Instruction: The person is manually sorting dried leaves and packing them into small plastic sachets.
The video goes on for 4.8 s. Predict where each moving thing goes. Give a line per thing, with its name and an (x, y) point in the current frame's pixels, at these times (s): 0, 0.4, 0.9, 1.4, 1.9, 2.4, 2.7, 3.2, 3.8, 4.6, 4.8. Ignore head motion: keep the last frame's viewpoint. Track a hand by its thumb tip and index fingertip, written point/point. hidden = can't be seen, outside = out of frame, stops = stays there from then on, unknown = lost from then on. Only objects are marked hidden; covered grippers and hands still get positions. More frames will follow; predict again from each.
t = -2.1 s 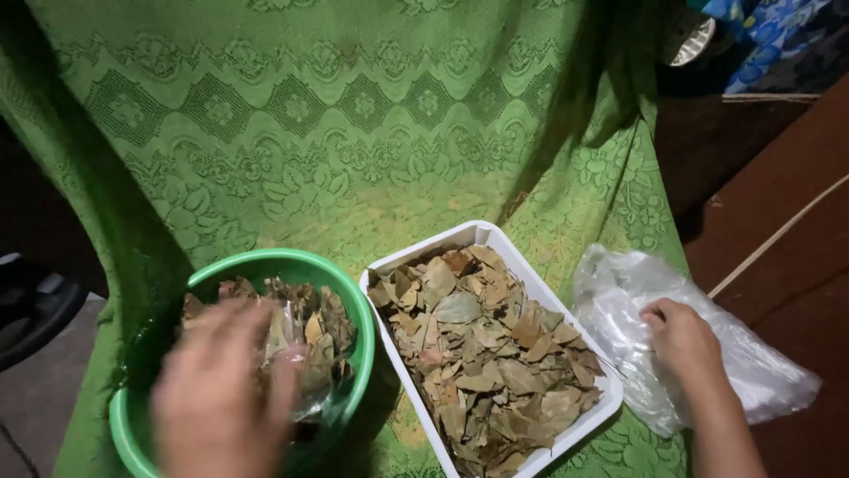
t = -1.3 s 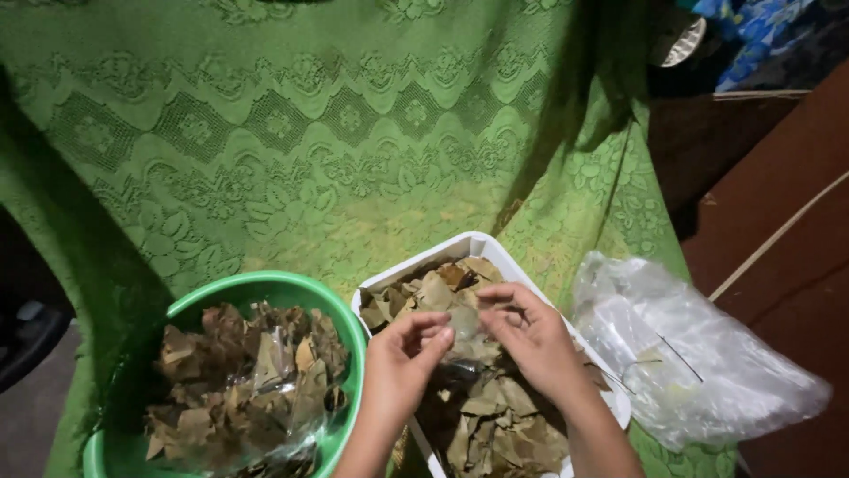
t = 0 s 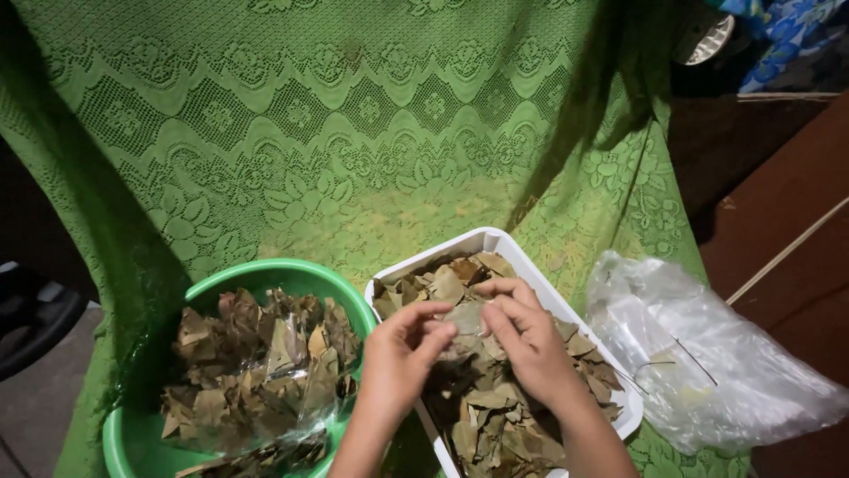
small clear plastic sachet: (464, 327) (460, 320) (444, 337) (438, 332) (452, 336) (444, 325) (475, 338) (450, 330) (454, 339) (462, 340) (464, 340)
large gray-green dried leaf: (467, 317) (467, 317) (467, 317) (505, 307) (501, 328) (502, 310) (494, 329) (509, 316) (464, 344) stops
left hand: (451, 333)/(451, 311) (445, 326)/(427, 277) (442, 344)/(432, 322) (437, 340)/(428, 328) (432, 341)/(428, 326) (441, 317)/(437, 314) (488, 343)/(488, 325) (454, 332)/(442, 314) (452, 335)/(435, 327) (461, 337)/(455, 303) (465, 343)/(451, 295)
right hand: (486, 310)/(469, 316) (473, 321)/(461, 339) (506, 291)/(491, 294) (535, 315)/(523, 298) (531, 328)/(520, 310) (530, 316)/(519, 302) (495, 324)/(486, 325) (522, 323)/(525, 303) (473, 347)/(481, 340) (489, 343)/(481, 330) (487, 342)/(481, 331)

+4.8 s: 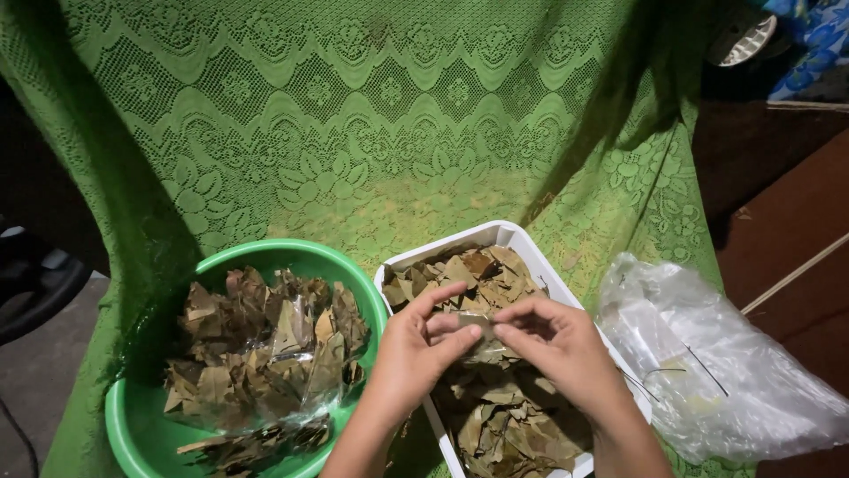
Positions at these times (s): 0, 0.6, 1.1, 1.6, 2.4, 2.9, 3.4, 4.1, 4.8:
small clear plastic sachet: (476, 332) (423, 293) (444, 306) (476, 328) (483, 316) (481, 321) (477, 319) (467, 313) (463, 307)
large gray-green dried leaf: (475, 331) (421, 292) (432, 301) hidden hidden hidden hidden hidden hidden
left hand: (478, 335)/(465, 285) (430, 303)/(417, 263) (438, 302)/(436, 282) (474, 329)/(476, 309) (467, 316)/(467, 299) (470, 323)/(474, 299) (473, 327)/(479, 304) (451, 311)/(454, 291) (459, 315)/(457, 292)
right hand: (500, 335)/(494, 324) (528, 312)/(529, 308) (507, 315)/(498, 301) (510, 328)/(503, 325) (535, 313)/(522, 296) (508, 326)/(509, 315) (505, 329)/(503, 305) (507, 310)/(506, 287) (534, 319)/(523, 304)

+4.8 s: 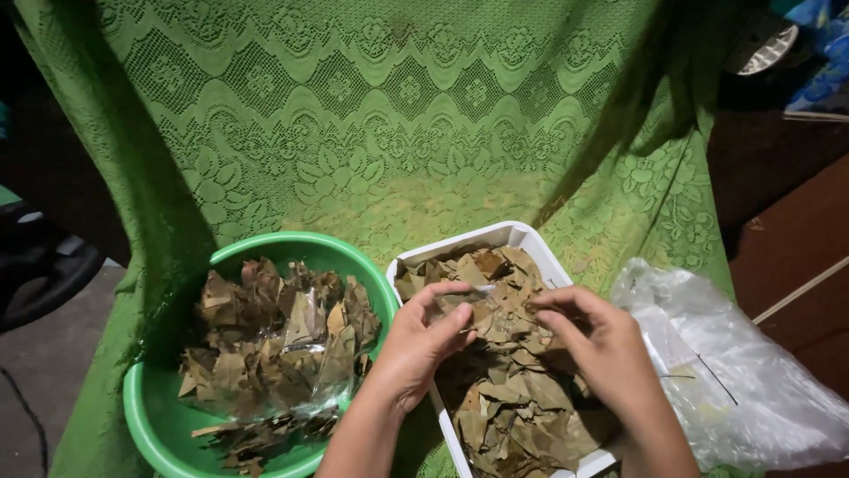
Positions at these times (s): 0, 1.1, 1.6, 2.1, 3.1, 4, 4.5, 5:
small clear plastic sachet: (475, 305) (486, 308) (485, 306) (507, 323) (510, 321) (494, 325) (455, 295) (452, 295)
left hand: (472, 313)/(470, 290) (476, 317)/(475, 294) (483, 318)/(487, 295) (491, 327)/(492, 311) (489, 322)/(489, 305) (497, 335)/(500, 318) (455, 296)/(459, 291) (450, 295)/(449, 287)
right hand: (546, 319)/(535, 305) (544, 314)/(532, 299) (544, 306)/(520, 287) (556, 328)/(556, 329) (556, 329)/(555, 330) (511, 324)/(515, 305) (518, 347)/(512, 347) (507, 330)/(496, 325)

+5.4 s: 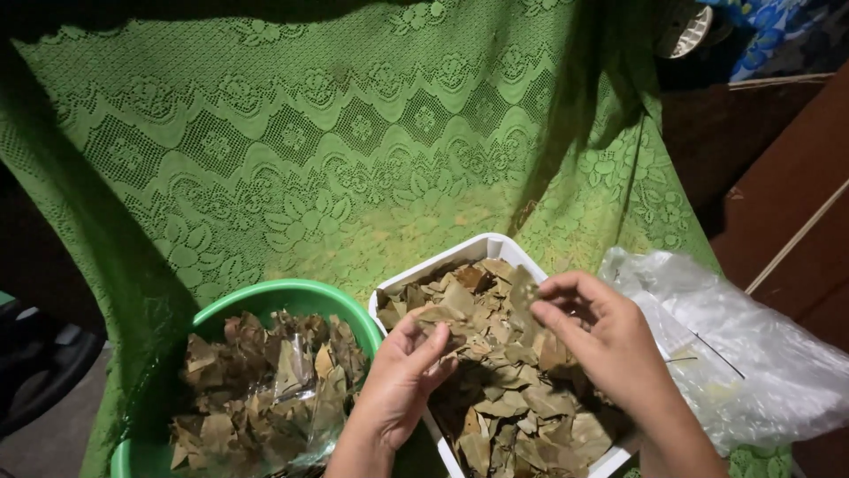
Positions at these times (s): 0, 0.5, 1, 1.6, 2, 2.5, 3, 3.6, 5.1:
small clear plastic sachet: (440, 323) (459, 329) (462, 328) (467, 332) (467, 335) (460, 330) (463, 335) (444, 336) (463, 330)
olive dried leaf piece: (523, 295) (520, 288) (512, 297) (488, 324) (475, 332) hidden hidden hidden hidden
left hand: (448, 329)/(446, 312) (463, 334)/(461, 310) (464, 336)/(467, 316) (467, 338)/(467, 316) (472, 343)/(472, 323) (471, 338)/(474, 321) (470, 337)/(470, 325) (457, 323)/(466, 318) (471, 336)/(468, 319)
right hand: (541, 316)/(535, 305) (518, 310)/(524, 309) (506, 310)/(504, 286) (509, 323)/(493, 318) (503, 341)/(490, 329) (476, 340)/(483, 337) (474, 360)/(465, 371) (466, 345)/(470, 328) (488, 331)/(480, 320)

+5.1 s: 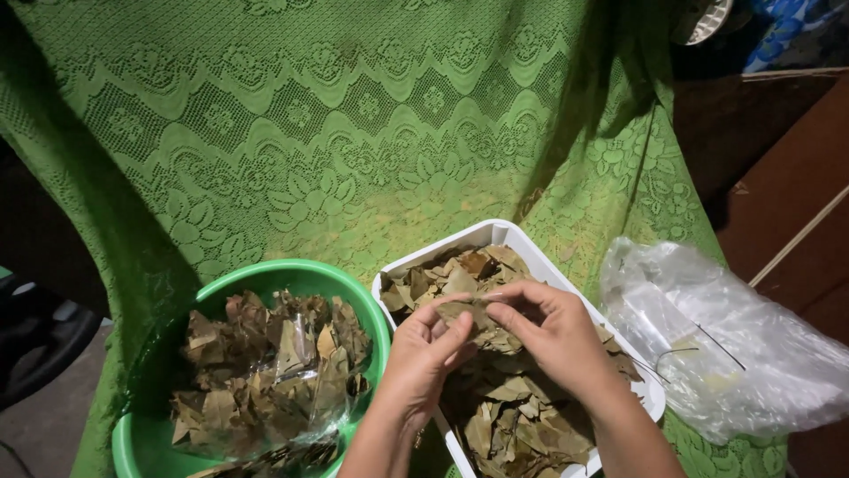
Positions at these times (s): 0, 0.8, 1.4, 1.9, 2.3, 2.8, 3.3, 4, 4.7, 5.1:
small clear plastic sachet: (467, 313) (459, 304) (473, 315) (473, 314) (473, 319) (480, 330) (442, 309) (453, 309) (464, 312) (471, 311)
tan dried leaf piece: hidden hidden hidden hidden hidden hidden hidden (528, 308) (487, 311) (481, 310)
left hand: (475, 320)/(472, 303) (461, 307)/(461, 283) (473, 323)/(469, 298) (473, 323)/(467, 299) (483, 332)/(481, 308) (477, 320)/(484, 310) (437, 301)/(446, 289) (457, 307)/(455, 293) (473, 317)/(469, 294) (473, 317)/(469, 294)
right hand: (493, 314)/(484, 303) (547, 304)/(529, 295) (525, 317)/(514, 313) (504, 324)/(493, 300) (488, 324)/(493, 318) (500, 321)/(504, 322) (520, 372)/(508, 352) (540, 308)/(530, 304) (501, 314)/(506, 298) (475, 332)/(489, 289)

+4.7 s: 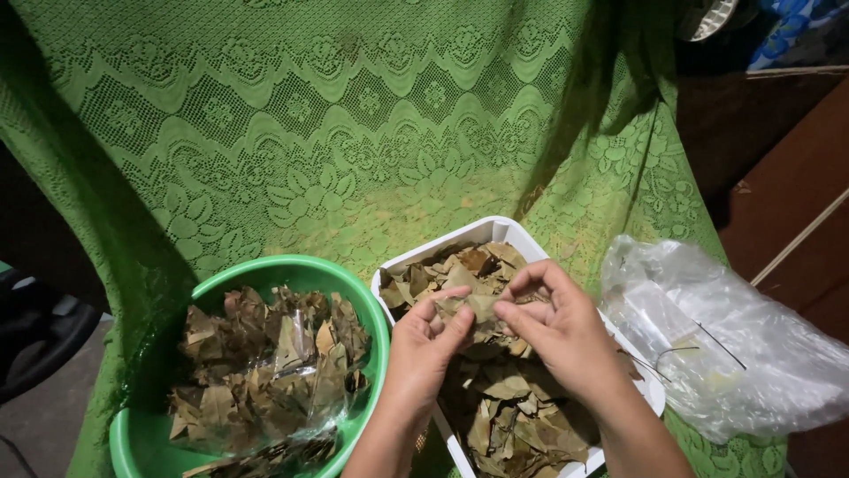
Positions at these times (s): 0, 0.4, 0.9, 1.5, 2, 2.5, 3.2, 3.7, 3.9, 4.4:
small clear plastic sachet: (464, 309) (472, 309) (468, 314) (433, 301) (432, 303) (455, 309) (476, 314) (477, 306) (477, 310) (469, 307)
left hand: (474, 314)/(470, 291) (473, 314)/(470, 292) (478, 319)/(481, 297) (431, 298)/(430, 277) (437, 298)/(437, 277) (454, 305)/(457, 283) (475, 320)/(476, 293) (471, 316)/(468, 287) (475, 318)/(475, 291) (480, 321)/(477, 286)
right hand: (502, 312)/(508, 296) (476, 329)/(490, 286) (481, 317)/(477, 294) (509, 349)/(501, 349) (494, 354)/(483, 350) (504, 322)/(524, 337) (515, 312)/(514, 303) (508, 312)/(512, 293) (493, 321)/(508, 287) (494, 303)/(488, 287)

